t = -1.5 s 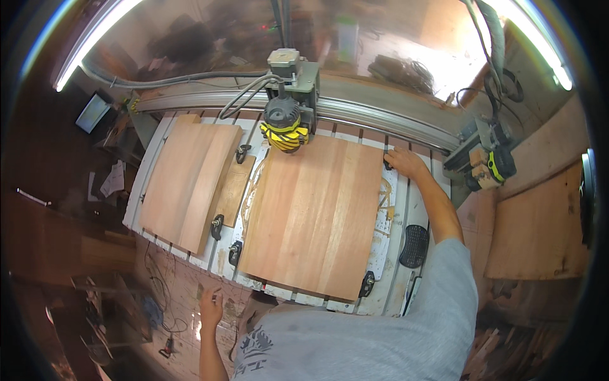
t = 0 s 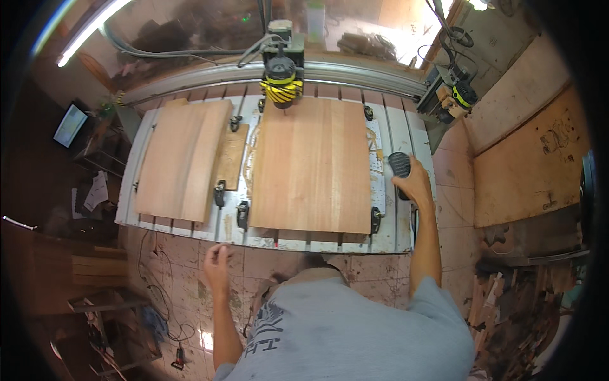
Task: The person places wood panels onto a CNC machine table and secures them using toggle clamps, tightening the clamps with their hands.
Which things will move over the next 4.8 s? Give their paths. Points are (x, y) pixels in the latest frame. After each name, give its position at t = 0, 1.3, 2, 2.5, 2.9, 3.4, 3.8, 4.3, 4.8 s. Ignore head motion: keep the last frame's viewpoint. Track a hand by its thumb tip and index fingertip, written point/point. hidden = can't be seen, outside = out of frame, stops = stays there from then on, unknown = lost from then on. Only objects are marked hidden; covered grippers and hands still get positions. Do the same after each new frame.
black mini wireless keyboard: (401, 171) (261, 302) (269, 302) (275, 303) (300, 309) (342, 302) (353, 306) (351, 307) (344, 313)
left hand: (223, 248)/(226, 245) (226, 290)/(244, 281) (239, 290)/(252, 280) (243, 290)/(257, 282) (271, 295)/(290, 291) (317, 293)/(329, 287) (330, 302)/(338, 295) (326, 307)/(334, 301) (321, 314)/(330, 308)
right hand: (391, 181)/(405, 156) (287, 299)/(279, 283) (288, 293)/(283, 292) (292, 295)/(287, 295) (320, 300)/(315, 298) (358, 292)/(353, 289) (369, 296)/(365, 296) (364, 295)/(359, 295) (356, 300)/(352, 300)

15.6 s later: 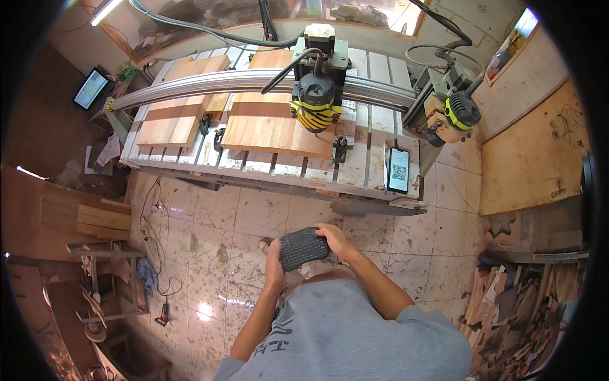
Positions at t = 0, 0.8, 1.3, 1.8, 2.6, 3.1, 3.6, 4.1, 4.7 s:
black mini wireless keyboard: (304, 248) (308, 252) (310, 255) stops
left hand: (273, 241)/(287, 240) (283, 242)/(295, 241) (286, 244)/(297, 242) (286, 246)/(297, 244) stops

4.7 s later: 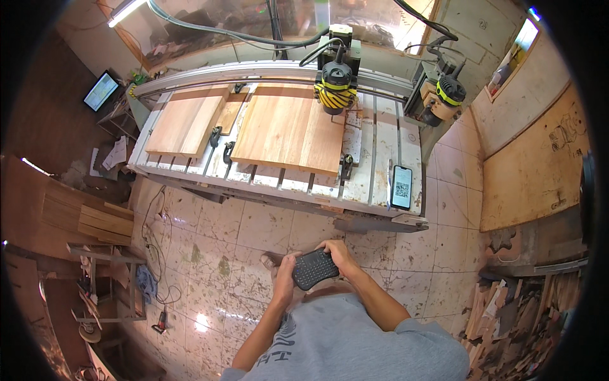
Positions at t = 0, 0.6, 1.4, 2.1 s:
black mini wireless keyboard: (315, 269) (316, 267) (314, 259) (299, 248)
left hand: (289, 257)/(300, 255) (269, 256)/(279, 256) (255, 296)/(256, 300) (246, 279)/(247, 284)
right hand: (326, 245)/(319, 249) (328, 248)/(320, 249) (325, 239)/(316, 242) (309, 231)/(301, 232)

